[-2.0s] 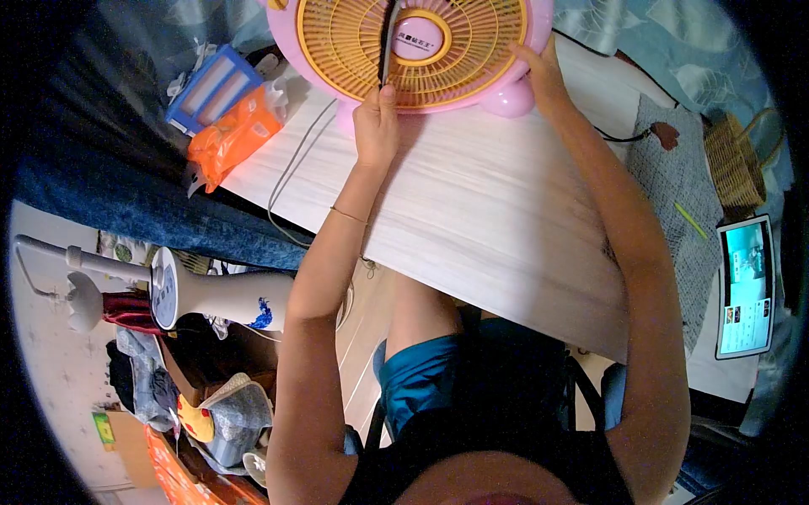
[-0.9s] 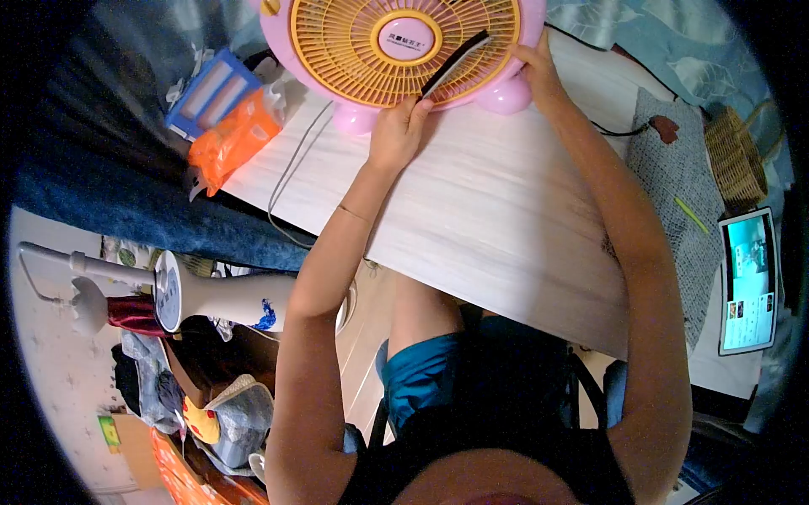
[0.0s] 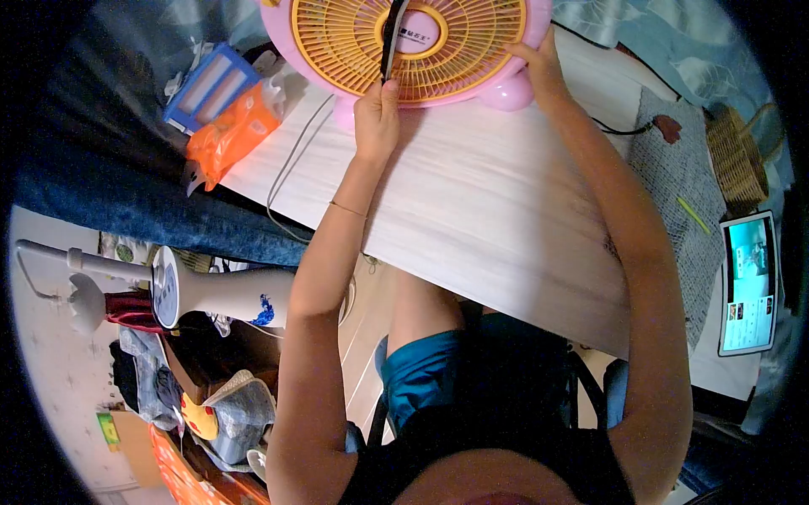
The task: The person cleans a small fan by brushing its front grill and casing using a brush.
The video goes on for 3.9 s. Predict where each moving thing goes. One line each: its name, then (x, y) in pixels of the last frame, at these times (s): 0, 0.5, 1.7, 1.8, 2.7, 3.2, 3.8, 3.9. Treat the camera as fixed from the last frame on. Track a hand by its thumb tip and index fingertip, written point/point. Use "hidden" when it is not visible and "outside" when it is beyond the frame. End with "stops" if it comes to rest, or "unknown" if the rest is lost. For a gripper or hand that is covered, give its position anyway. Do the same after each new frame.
thin black cleaning brush: (389, 45) (357, 47) (305, 49) (318, 47) (318, 49) (359, 43) (376, 46) (380, 45)
left hand: (390, 82)/(396, 97) (364, 80)/(377, 89) (330, 77)/(358, 71) (335, 78)/(362, 73) (337, 70)/(364, 69) (369, 79)/(384, 97) (383, 80)/(386, 88) (377, 80)/(383, 85)

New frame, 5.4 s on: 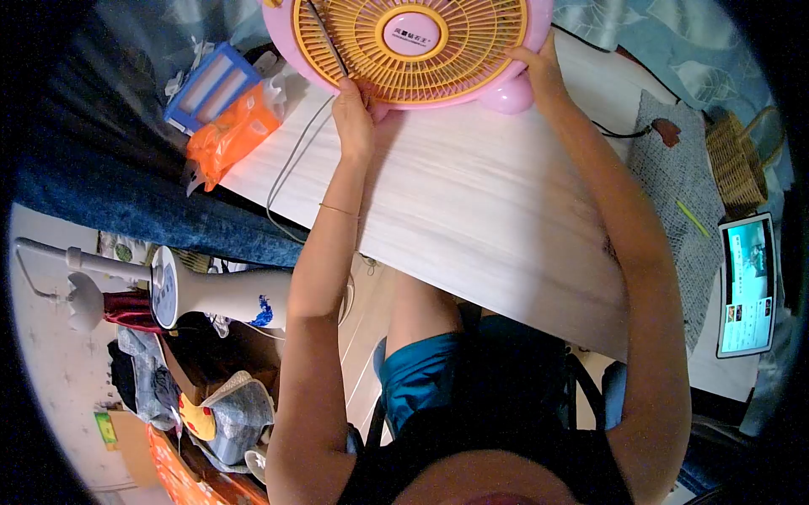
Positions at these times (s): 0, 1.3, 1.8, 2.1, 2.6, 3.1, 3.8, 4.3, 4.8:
thin black cleaning brush: (331, 45) (362, 50) (299, 49) (332, 47) (379, 49) (330, 47) (319, 52) (392, 50) (393, 52)
left hand: (341, 80)/(369, 81) (366, 80)/(365, 82) (325, 75)/(332, 74) (351, 78)/(356, 76) (390, 84)/(387, 84) (344, 80)/(370, 79) (345, 78)/(367, 83) (397, 87)/(399, 91) (391, 86)/(391, 93)
right hand: (508, 46)/(524, 19) (510, 47)/(524, 23) (510, 46)/(524, 19) (508, 48)/(523, 23) (516, 30)/(523, 14) (509, 48)/(523, 20) (509, 41)/(523, 19) (508, 46)/(524, 21) (510, 35)/(524, 15)

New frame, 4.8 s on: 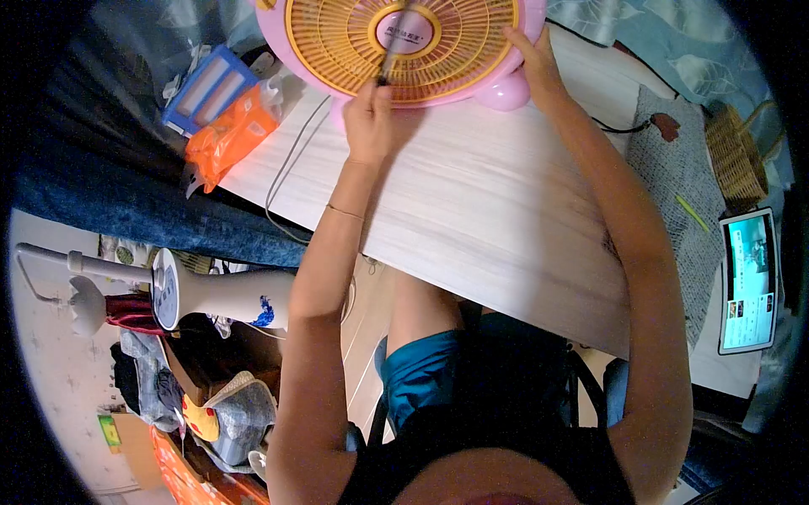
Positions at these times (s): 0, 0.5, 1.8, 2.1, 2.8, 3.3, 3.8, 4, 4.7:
thin black cleaning brush: (388, 50) (371, 47) (370, 47) (365, 46) (372, 49) (292, 63) (354, 47) (355, 47) (329, 49)
left hand: (386, 84)/(387, 92) (377, 82)/(383, 86) (381, 81)/(386, 90) (368, 82)/(376, 86) (382, 81)/(387, 90) (309, 83)/(338, 82) (369, 80)/(383, 93) (370, 80)/(380, 96) (345, 79)/(370, 81)

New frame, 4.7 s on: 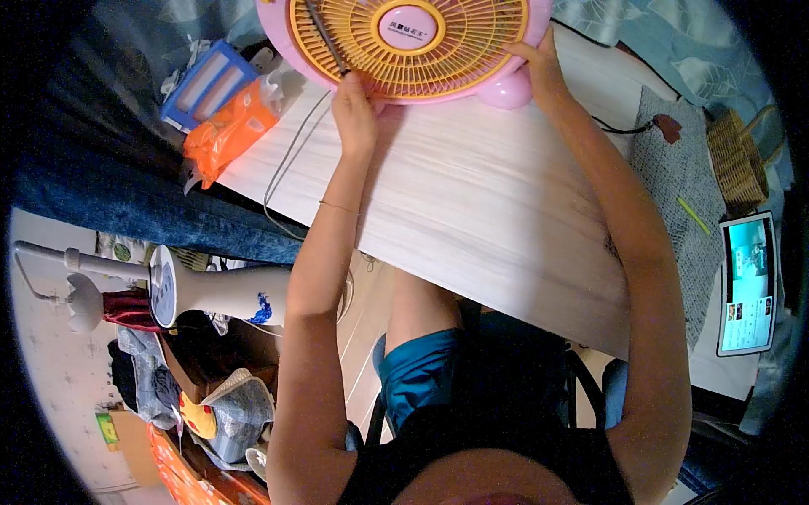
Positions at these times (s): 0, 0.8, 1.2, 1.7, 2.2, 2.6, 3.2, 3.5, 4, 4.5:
thin black cleaning brush: (330, 44) (291, 56) (366, 45) (330, 45) (355, 45) (373, 44) (354, 43) (372, 44) (301, 52) (373, 43)
left hand: (346, 75)/(371, 77) (317, 75)/(341, 69) (368, 77)/(382, 86) (352, 72)/(371, 72) (366, 76)/(386, 85) (377, 78)/(387, 90) (371, 77)/(386, 89) (384, 76)/(392, 90) (330, 75)/(354, 79) (386, 77)/(395, 94)

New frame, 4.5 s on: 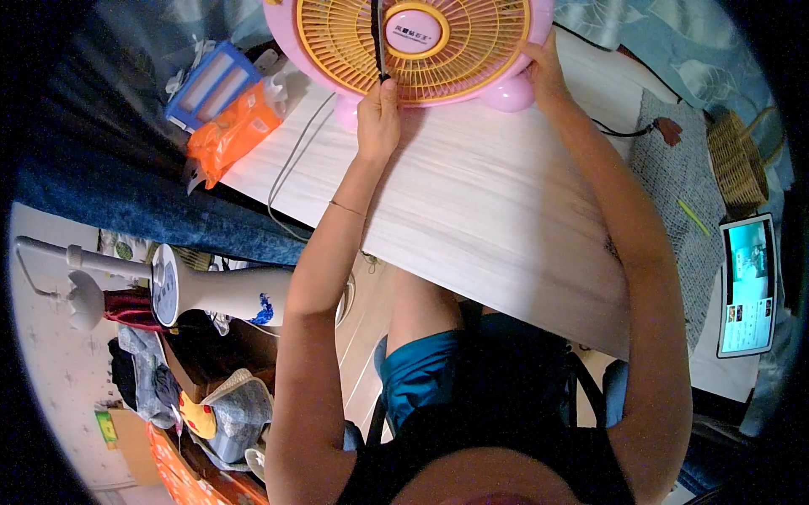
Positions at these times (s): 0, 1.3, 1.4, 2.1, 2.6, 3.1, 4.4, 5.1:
pink and yellow fan: (412, 30) (413, 31) (412, 30) (396, 43) (405, 43) (409, 42) (417, 45) (402, 54)
thin black cleaning brush: (378, 45) (382, 46) (351, 50) outside outside outside (436, 172) (399, 47)
left hand: (390, 79)/(398, 96) (386, 80)/(398, 90) (361, 77)/(382, 79) (327, 78)/(352, 67) outside/(267, 20) (266, 38)/(280, 90) (410, 209)/(395, 210) (382, 106)/(370, 115)
right hand: (517, 40)/(526, 17) (514, 33)/(527, 12) (512, 40)/(525, 15) (466, 120)/(502, 102) (447, 143)/(487, 120) (452, 131)/(486, 108) (474, 161)/(495, 119) (478, 70)/(471, 32)

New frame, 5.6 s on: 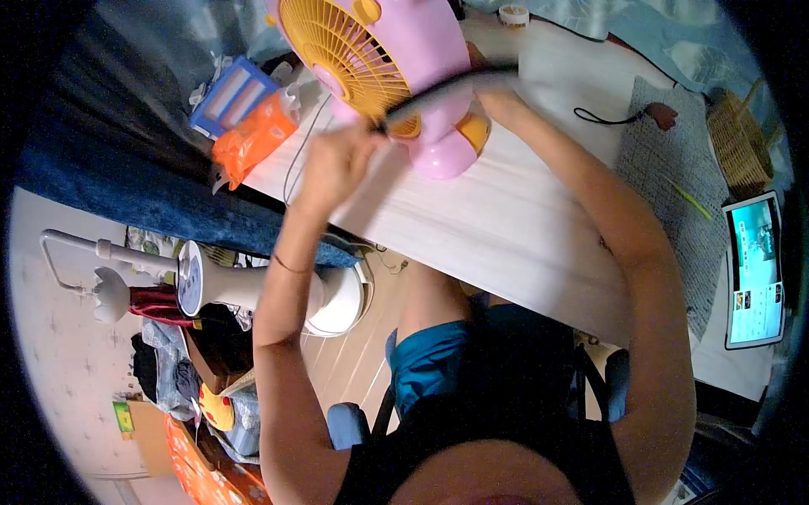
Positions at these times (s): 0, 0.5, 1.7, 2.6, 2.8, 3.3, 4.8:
pink and yellow fan: (382, 53) (395, 62) (370, 85) (265, 105) (289, 117) (380, 121) (383, 122)
thin black cleaning brush: (430, 92) (458, 119) (299, 130) (137, 177) (169, 198) (314, 203) (510, 225)
left hand: (383, 138)/(374, 134) (413, 151)/(397, 143) (429, 166)/(335, 129) (201, 141)/(199, 163) (218, 161)/(213, 149) (334, 167)/(347, 174) (494, 292)/(496, 253)
right hand: (457, 71)/(446, 45) (457, 72)/(442, 45) (461, 66)/(432, 77) (431, 85)/(418, 110) (418, 77)/(388, 109) (466, 46)/(450, 63) (445, 109)/(429, 114)

